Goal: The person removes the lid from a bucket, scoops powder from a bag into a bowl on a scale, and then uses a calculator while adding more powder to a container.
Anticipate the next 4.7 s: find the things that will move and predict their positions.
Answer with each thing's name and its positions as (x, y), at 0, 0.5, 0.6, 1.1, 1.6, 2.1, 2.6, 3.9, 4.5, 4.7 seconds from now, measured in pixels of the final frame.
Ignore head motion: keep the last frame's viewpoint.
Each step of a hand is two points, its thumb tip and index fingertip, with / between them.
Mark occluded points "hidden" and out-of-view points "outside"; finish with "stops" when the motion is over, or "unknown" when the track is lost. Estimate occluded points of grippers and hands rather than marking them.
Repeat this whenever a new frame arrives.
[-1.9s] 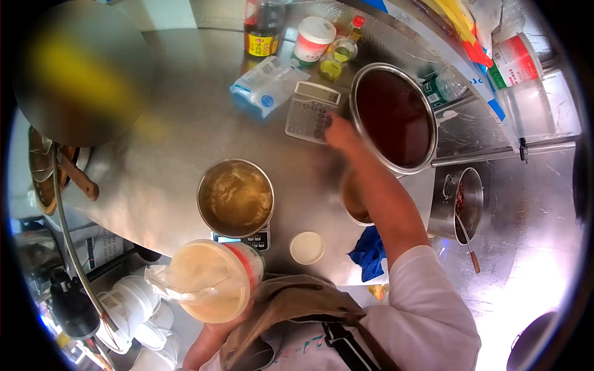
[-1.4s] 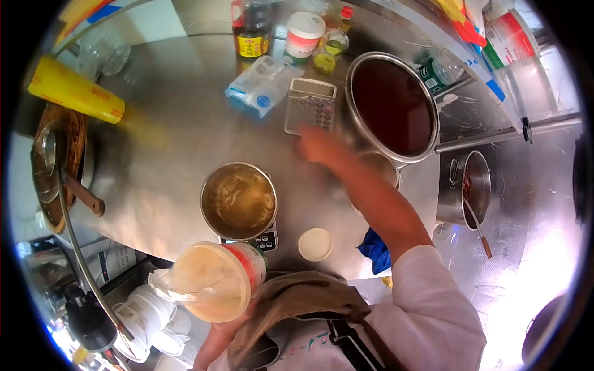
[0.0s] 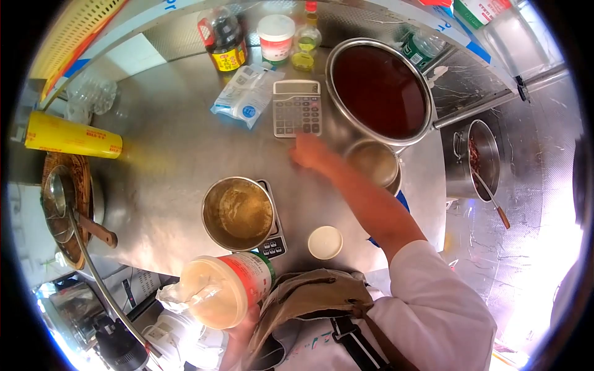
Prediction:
red, white and green powder tub with plastic liner: (226, 288) (225, 287) (225, 287) (225, 287) (221, 287) (223, 289) (237, 289) (286, 282) (280, 276) (287, 277)
left hand: (255, 306)/(219, 281) (253, 302)/(221, 281) (253, 304)/(221, 281) (255, 306)/(222, 279) (252, 303)/(226, 280) (255, 309)/(232, 283) (269, 301)/(234, 272) (285, 318)/(247, 258) (301, 305)/(267, 253) (308, 305)/(267, 256)
right hand: (296, 147)/(301, 137) (300, 143)/(304, 132) (301, 143)/(305, 131) (305, 134)/(308, 122) (290, 153)/(293, 143) (303, 143)/(307, 136) (291, 224)/(283, 188) (282, 231)/(275, 228) (302, 173)/(290, 181) (316, 142)/(318, 141)

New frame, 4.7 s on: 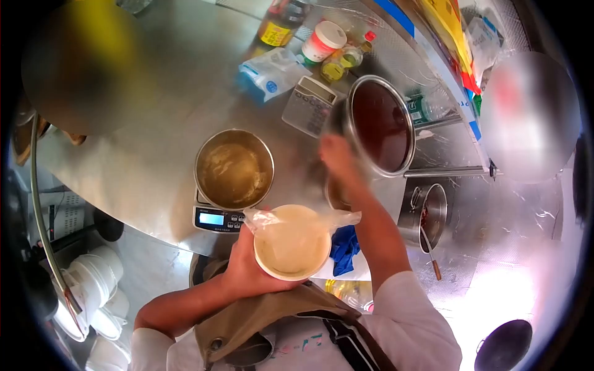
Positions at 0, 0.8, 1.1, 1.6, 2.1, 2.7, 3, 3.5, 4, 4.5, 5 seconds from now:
red, white and green powder tub with plastic liner: (291, 243) (297, 228) (299, 230) (299, 234) (297, 229) (297, 224) (299, 227) (294, 229) (298, 229) (300, 225) (299, 224)
left hand: (302, 278)/(279, 215) (307, 262)/(291, 200) (307, 267)/(285, 207) (296, 269)/(282, 214) (306, 263)/(278, 197) (307, 258)/(277, 195) (307, 259)/(287, 203) (303, 261)/(277, 199) (309, 262)/(282, 198) (310, 262)/(288, 201) (312, 258)/(285, 198)
right hand: (323, 141)/(322, 141) (323, 134)/(322, 124) (319, 140)/(320, 137) (315, 138)/(315, 131) (322, 141)/(321, 134) (317, 135)/(316, 123) (318, 133)/(315, 124) (307, 137)/(307, 125) (310, 141)/(312, 123) stops

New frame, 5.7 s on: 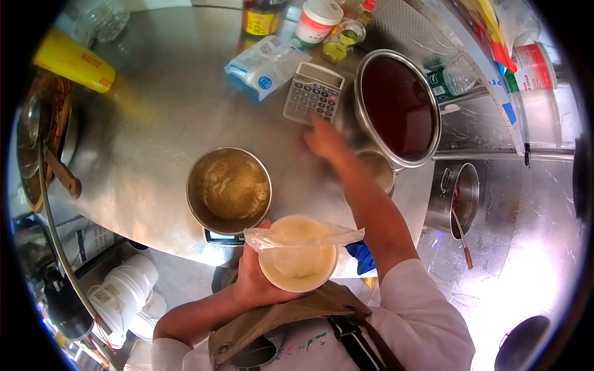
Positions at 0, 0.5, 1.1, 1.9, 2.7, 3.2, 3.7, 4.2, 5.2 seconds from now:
red, white and green powder tub with plastic liner: (297, 254) (296, 255) (296, 255) (297, 259) (302, 289) (276, 285) (283, 283) (282, 276) (277, 276)
left hand: (312, 288)/(282, 227) (308, 290)/(276, 227) (308, 289)/(285, 229) (312, 290)/(289, 234) (306, 323)/(268, 268) (275, 318)/(242, 256) (270, 299)/(249, 234) (254, 284)/(247, 220) (260, 274)/(261, 234)
right hand: (309, 132)/(315, 110) (291, 131)/(289, 115) (304, 139)/(308, 122) (321, 154)/(322, 143) (328, 273)/(317, 237) (301, 237)/(288, 222) (288, 216)/(273, 207) (274, 195)/(269, 193) (253, 192)/(253, 187)

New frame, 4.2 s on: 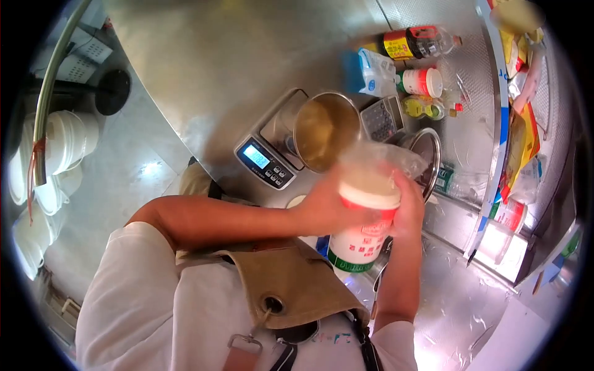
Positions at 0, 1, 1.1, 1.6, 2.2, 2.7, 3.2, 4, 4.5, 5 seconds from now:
left hand: (381, 218)/(366, 169) (369, 214)/(362, 185) (370, 206)/(362, 182) (351, 168)/(350, 181) (347, 171)/(350, 182) (347, 181)/(353, 184) (349, 182)/(356, 184) (343, 186)/(349, 189) (342, 184)/(347, 184) (337, 191)/(333, 195)
right hand: (400, 169)/(382, 163) (395, 157)/(379, 151) (394, 155)/(378, 149) (400, 157)/(378, 152) (397, 163)/(380, 159) (399, 157)/(380, 154) (401, 157)/(379, 155) (391, 157)/(372, 160) (396, 159)/(376, 159) (394, 159)/(371, 159)

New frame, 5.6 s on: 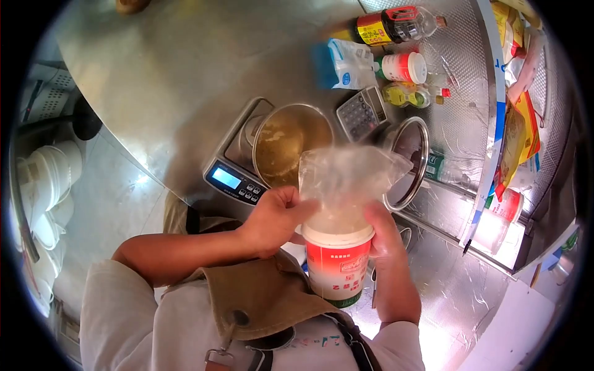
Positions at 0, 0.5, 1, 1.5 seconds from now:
left hand: (316, 202)/(313, 212) (307, 201)/(314, 208) (312, 197)/(318, 198) (308, 200)/(311, 204)
right hand: (366, 204)/(344, 198) (357, 192)/(341, 191) (360, 187)/(339, 188) (364, 187)/(339, 190)

